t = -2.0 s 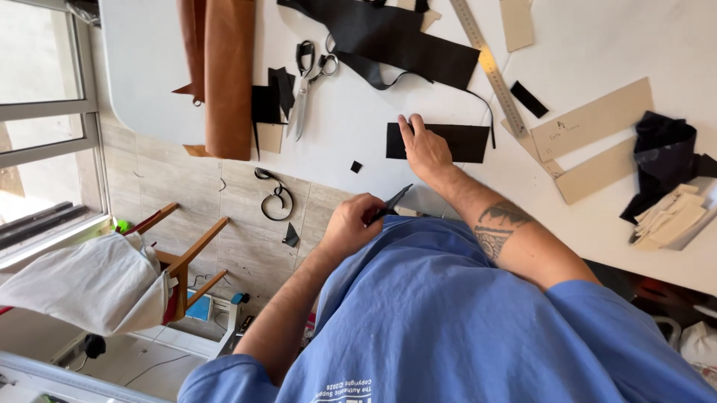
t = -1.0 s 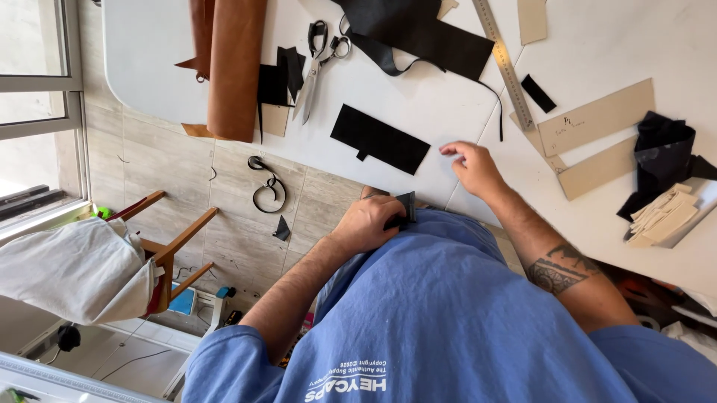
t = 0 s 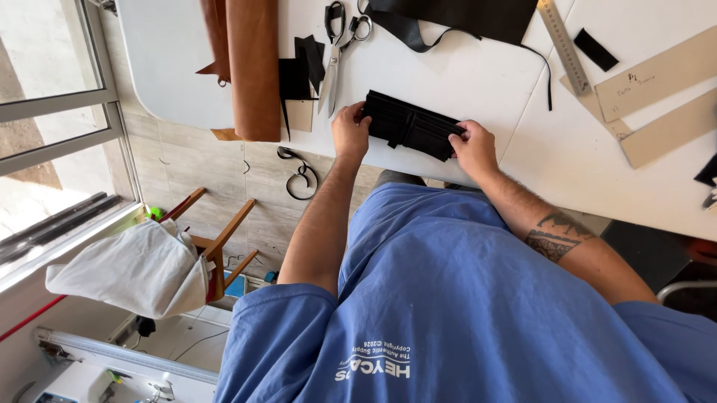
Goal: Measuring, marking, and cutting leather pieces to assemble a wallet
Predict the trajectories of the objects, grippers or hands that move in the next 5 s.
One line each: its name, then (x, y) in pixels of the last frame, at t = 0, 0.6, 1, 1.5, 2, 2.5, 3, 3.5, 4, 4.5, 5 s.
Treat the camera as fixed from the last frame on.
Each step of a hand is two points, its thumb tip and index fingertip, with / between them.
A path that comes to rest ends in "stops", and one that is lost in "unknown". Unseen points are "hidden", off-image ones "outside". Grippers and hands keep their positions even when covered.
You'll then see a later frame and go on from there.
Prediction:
tiny black leather square: (392, 144) (392, 144) (392, 144) (392, 144) (392, 144) (392, 144) (392, 144) (395, 157) (398, 169) (500, 162) (538, 159)
left hand: (369, 118)/(363, 103) (371, 118)/(366, 103) (370, 118)/(364, 104) (366, 121)/(366, 108) (366, 125)/(368, 107) (365, 125)/(368, 107) (381, 154)/(370, 149) (394, 151)/(387, 150) (398, 175)/(394, 173) (440, 176)/(433, 166) (378, 134)/(360, 122)
right hand: (451, 138)/(454, 128) (457, 140)/(460, 131) (463, 146)/(465, 139) (460, 148)/(463, 141) (458, 143)/(461, 141) (460, 147)/(461, 145) (509, 187)/(508, 185) (511, 188)/(512, 187) (507, 187)/(507, 182) (504, 163)/(501, 159) (488, 163)/(494, 145)

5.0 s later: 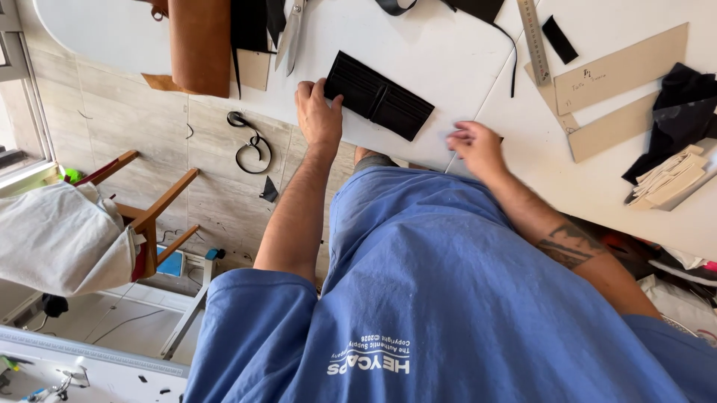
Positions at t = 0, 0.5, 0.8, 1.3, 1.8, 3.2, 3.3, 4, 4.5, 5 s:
black leather wallet interior with card slots: (379, 96) (389, 96) (404, 95) (405, 95) (406, 98) (406, 104) (405, 103) (402, 108) (402, 106) (396, 110)
long irregular black leather piece: (470, 7) (470, 7) (470, 7) (470, 7) hidden hidden hidden hidden hidden outside
left hand: (341, 99)/(323, 83) (349, 93)/(341, 71) (370, 85)/(373, 54) (366, 81)/(372, 49) (365, 75)/(374, 49) (374, 70)/(374, 66) (374, 71)/(374, 66) (371, 77)/(370, 71) (381, 68)/(384, 58) outside
right hand: (450, 142)/(458, 124) (431, 130)/(437, 118) (434, 141)/(438, 137) (435, 143)/(437, 140) (433, 139)/(431, 140) (437, 146)/(446, 143) (434, 144)/(444, 141) (434, 142)/(442, 130) (430, 147)/(434, 148) (495, 191)/(492, 193)

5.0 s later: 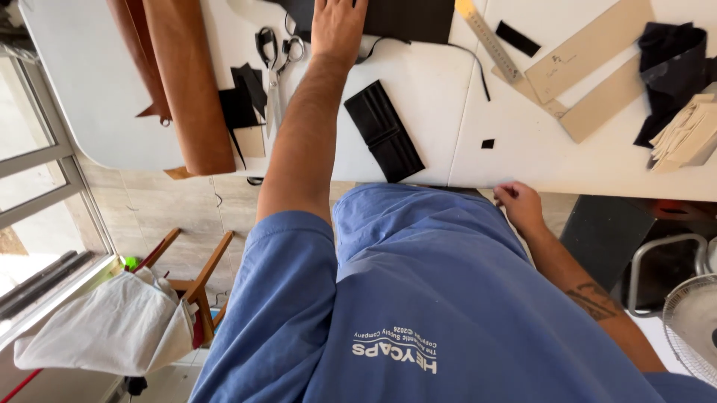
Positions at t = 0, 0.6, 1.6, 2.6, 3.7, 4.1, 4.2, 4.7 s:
long irregular black leather piece: (387, 19) (336, 5) (336, 5) outside outside outside (455, 23) (478, 27)
steel ruler: (479, 27) (479, 27) outside outside (599, 84) (589, 93) (584, 92) (564, 93)
left hand: (344, 22)/outside (387, 61)/(395, 54) (293, 145)/(300, 127) outside unknown
right hand: (496, 189)/(495, 192) (494, 181)/(497, 177) (457, 24)/(478, 1) (553, 78)/(548, 79) (570, 149)/(568, 142) (564, 157)/(560, 149) (562, 155)/(559, 147) (553, 154)/(549, 145)

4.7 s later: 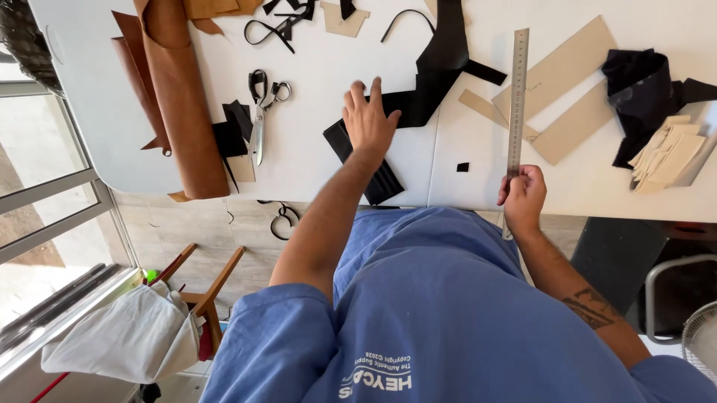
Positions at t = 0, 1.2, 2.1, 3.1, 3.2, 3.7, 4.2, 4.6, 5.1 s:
long irregular black leather piece: (439, 62) hidden (437, 79) (428, 84) stops
steel ruler: (516, 123) (541, 142) (511, 121) (445, 108) (445, 108) (445, 111) (444, 122) stops
right hand: (517, 179)/(513, 170) (532, 195)/(531, 188) (500, 169)/(500, 163) (436, 178)/(447, 167) (437, 178)/(448, 167) (442, 184)/(446, 170) (448, 193)/(450, 186) (428, 202)/(440, 202) (427, 204)/(439, 203)

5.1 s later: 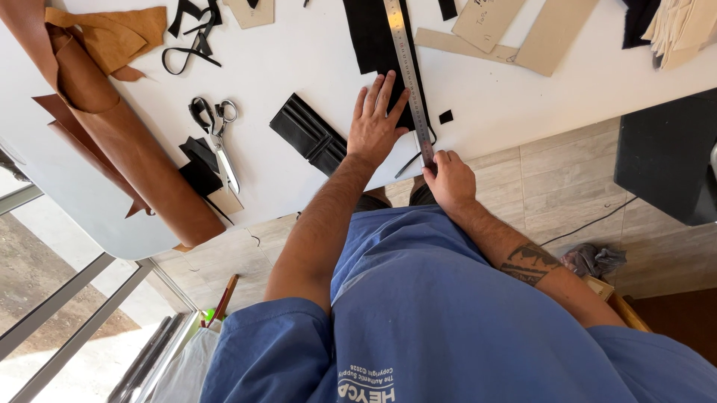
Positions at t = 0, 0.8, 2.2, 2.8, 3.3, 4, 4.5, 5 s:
right hand: (425, 169)/(437, 164) (426, 169)/(437, 163) (427, 175)/(438, 163) (426, 174)/(437, 163) (426, 174)/(438, 163) (424, 174)/(438, 161) (484, 183)/(492, 175) (479, 155)/(480, 153)

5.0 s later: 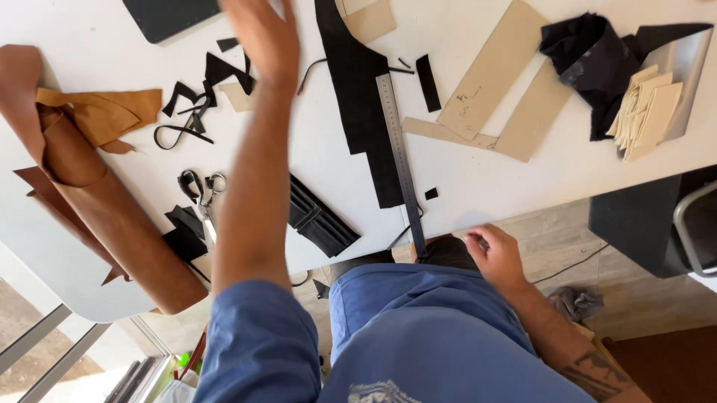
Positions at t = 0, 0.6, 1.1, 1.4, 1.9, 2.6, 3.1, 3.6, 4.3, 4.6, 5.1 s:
black striped pen: hidden (460, 148) (426, 83) (414, 73) (432, 81) (427, 77) (425, 71) (418, 73) (421, 71) (417, 74) (411, 77)
short black leather strip: (428, 83) (428, 83) (420, 86) (425, 75) (397, 96) stops
tiny thin black leather sliver: (404, 63) (404, 63) (396, 64) (411, 49) (437, 25) stops
left hand: (301, 19)/(312, 20) (392, 136)/(387, 116) (388, 128)/(379, 104) (384, 126)/(378, 105) (382, 126)/(378, 105) stops
right hand: (467, 237)/(468, 234) (460, 142)/(450, 146) (412, 72)/(406, 67) (401, 71)/(388, 57) (415, 67)/(410, 67) (403, 66)/(401, 74) (396, 64)/(395, 70) (392, 65)/(391, 71) (391, 66)/(390, 72) (387, 67)/(387, 73) (381, 70)/(381, 78)

